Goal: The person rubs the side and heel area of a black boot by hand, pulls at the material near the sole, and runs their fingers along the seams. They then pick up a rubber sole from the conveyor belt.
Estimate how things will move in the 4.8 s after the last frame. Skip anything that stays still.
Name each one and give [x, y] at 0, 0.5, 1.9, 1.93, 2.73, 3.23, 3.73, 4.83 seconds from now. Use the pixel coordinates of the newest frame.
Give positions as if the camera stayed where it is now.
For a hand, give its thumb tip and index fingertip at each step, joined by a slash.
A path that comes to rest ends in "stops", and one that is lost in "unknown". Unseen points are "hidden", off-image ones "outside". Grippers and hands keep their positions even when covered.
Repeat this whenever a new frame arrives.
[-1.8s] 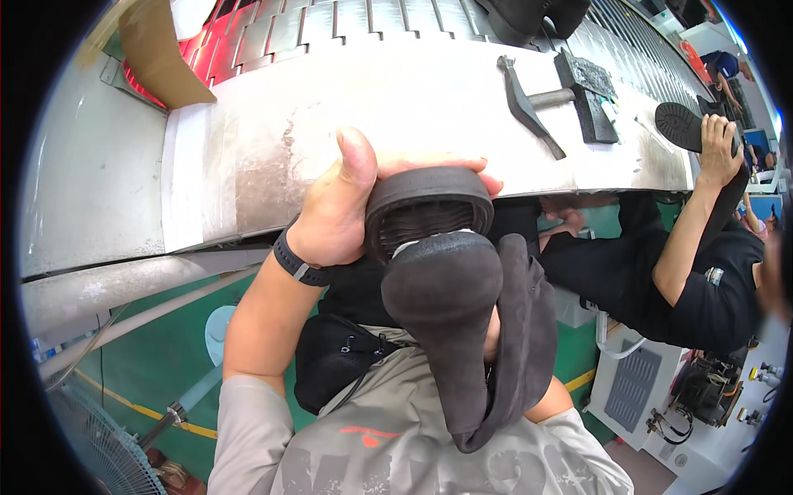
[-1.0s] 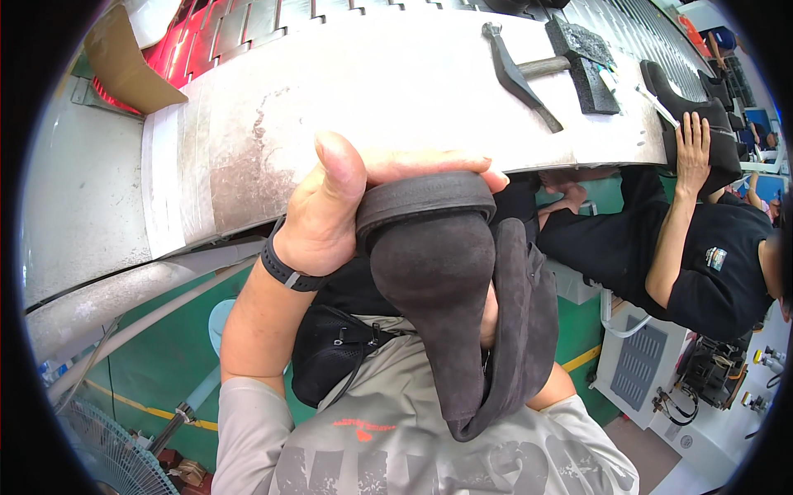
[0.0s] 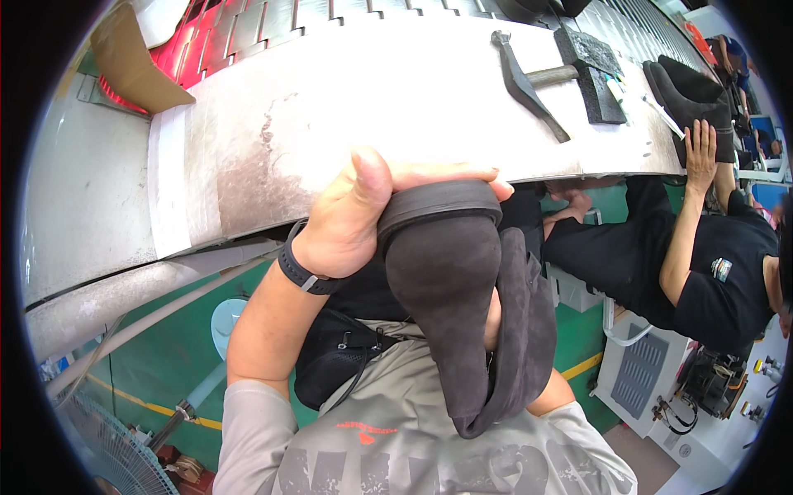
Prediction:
black suede boot with rubber sole: [456, 291] [465, 281] [501, 298] [503, 299] [497, 281] [478, 320] [485, 155] [462, 31]
left hand: [330, 142]/[487, 171] [438, 142]/[498, 160] [501, 273]/[494, 168] [500, 270]/[495, 169] [449, 169]/[486, 206] [480, 311]/[455, 46] [509, 175]/outside [455, 95]/outside
right hand: [474, 278]/[445, 262] [448, 292]/[452, 248] [446, 324]/[444, 330] [450, 311]/[443, 318] [472, 317]/[435, 321] [502, 275]/[458, 293] [478, 191]/[517, 136] outside

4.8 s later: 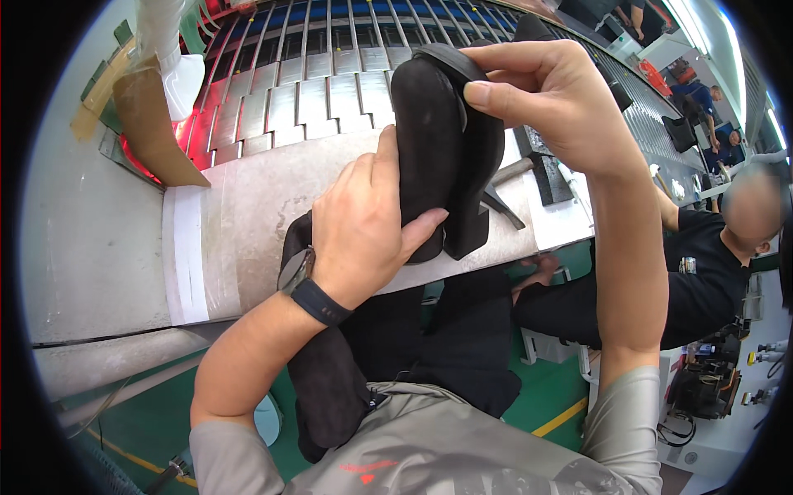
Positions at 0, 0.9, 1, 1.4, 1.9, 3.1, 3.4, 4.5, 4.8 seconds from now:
black suede boot with rubber sole: [436, 167] [428, 168] [426, 168] [401, 170] [380, 190] [409, 177] [410, 184] [391, 242] [391, 263]
left hand: [430, 210]/[390, 123] [430, 206]/[381, 120] [430, 206]/[380, 120] [416, 199]/[365, 122] [395, 197]/[362, 112] [417, 235]/[379, 122] [413, 232]/[377, 126] [366, 259]/[364, 184] [373, 283]/[372, 207]
right hand: [467, 93]/[458, 63] [448, 89]/[454, 90] [444, 92]/[455, 92] [415, 108]/[434, 78] [405, 156]/[408, 121] outside/[366, 64] [372, 19]/[372, 80] [436, 323]/[473, 230] [414, 311]/[441, 233]

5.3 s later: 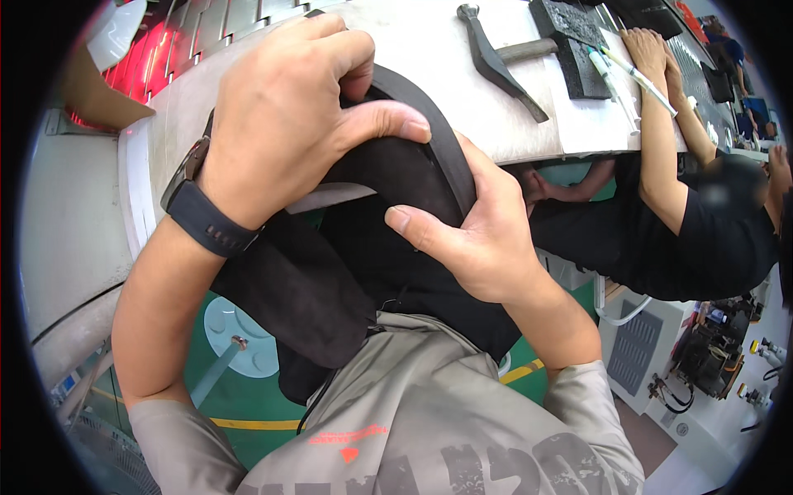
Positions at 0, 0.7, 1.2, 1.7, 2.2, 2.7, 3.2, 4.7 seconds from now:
black suede boot with rubber sole: [365, 163] [339, 156] [326, 143] [327, 147] [275, 180] [280, 79] [294, 58] [529, 21]
left hand: [411, 118]/[343, 81] [374, 108]/[316, 79] [349, 78]/[300, 59] [350, 79]/[293, 63] [255, 135]/[270, 66] [429, 62]/outside [377, 7]/outside [427, 168]/outside
right hand: [398, 211]/[413, 119] [411, 207]/[435, 109] [384, 189]/[420, 77] [380, 176]/[413, 69] [377, 218]/[387, 108] unknown

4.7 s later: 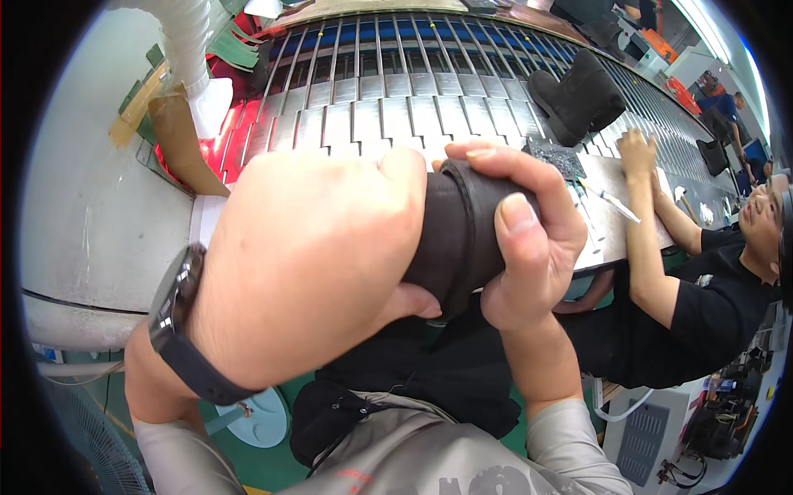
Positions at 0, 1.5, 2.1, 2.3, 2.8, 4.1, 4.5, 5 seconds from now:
black suede boot with rubber sole: [452, 235] [408, 389] [367, 267] [397, 271] [391, 274] [393, 279] [391, 272] [403, 268]
left hand: [409, 302]/[395, 192] [427, 438]/[434, 412] [390, 335]/[396, 284] [391, 295]/[381, 210] [395, 299]/[379, 210] [375, 304]/[405, 204] [372, 293]/[397, 212] [376, 296]/[401, 224]
right hand: [499, 205]/[476, 156] [500, 466]/[502, 433] [440, 305]/[454, 251] [440, 290]/[448, 262] [448, 293]/[458, 263] [423, 282]/[405, 275] [419, 282]/[411, 282] [424, 300]/[423, 256]

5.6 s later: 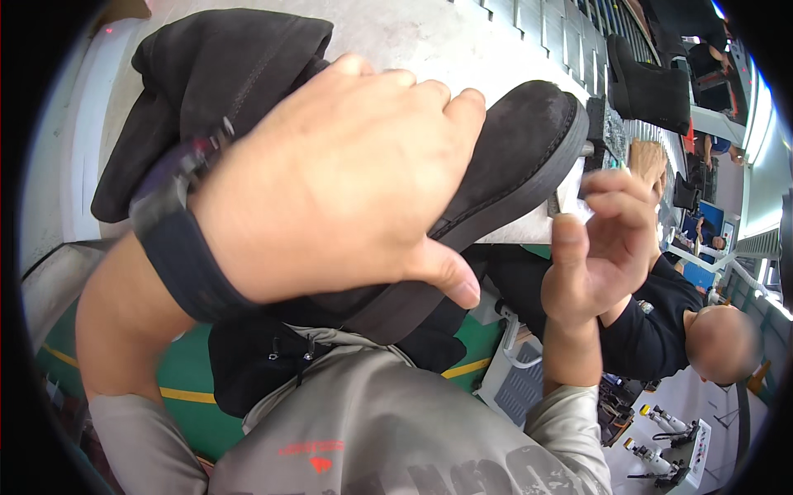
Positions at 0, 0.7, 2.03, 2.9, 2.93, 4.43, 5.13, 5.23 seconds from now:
black suede boot with rubber sole: [477, 192] [487, 181] [464, 193] [394, 255] [384, 253] [373, 139] [364, 141] [373, 133]
left hand: [430, 269]/[451, 102] [435, 291]/[439, 124] [447, 234]/[440, 119] [484, 195]/[420, 95] [480, 191]/[412, 97] [361, 224]/[395, 187] [362, 232]/[389, 196] [358, 225]/[390, 184]
right hand: [558, 217]/[591, 191] [510, 231]/[475, 188] [631, 84]/[537, 57] [561, 54]/[532, 40] [567, 53]/[536, 37] [611, 47]/[501, 34] [515, 24]/[493, 50] [510, 8]/[484, 40]

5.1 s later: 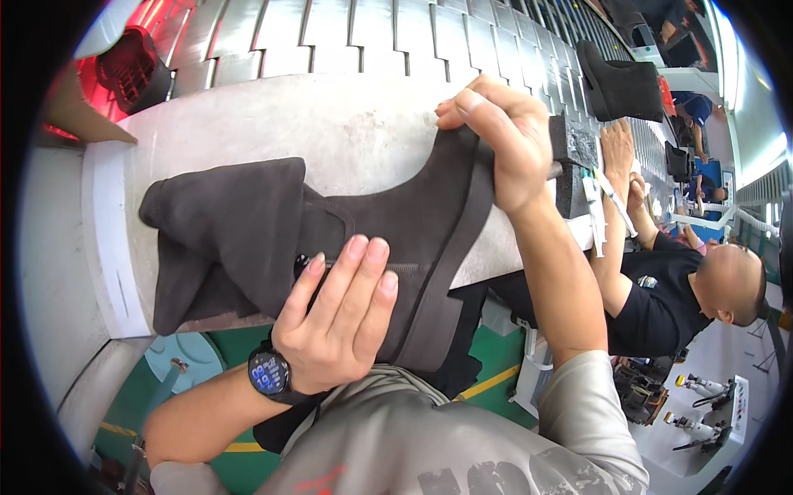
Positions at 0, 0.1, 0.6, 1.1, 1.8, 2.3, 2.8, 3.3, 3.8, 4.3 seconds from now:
black suede boot with rubber sole: [359, 229] [364, 221] [352, 223] [376, 249] [374, 241] [368, 236] [357, 231] [368, 228] [378, 232] [444, 326]
left hand: [372, 294]/[387, 266] [369, 290]/[386, 259] [384, 74]/[331, 44] [444, 134]/[400, 142] [430, 145]/[390, 128] [402, 389]/[464, 287] [427, 385]/[463, 288] [431, 391]/[460, 291] [295, 291]/[332, 254] [161, 133]/[373, 59]
right hand: [458, 97]/[447, 118] [452, 80]/[437, 109] [465, 249]/[432, 259] [506, 97]/[441, 107] [488, 251]/[488, 199] [489, 366]/[463, 346] [482, 353]/[442, 327] [464, 329]/[458, 314] [501, 211]/[533, 160] [418, 457]/[610, 368]

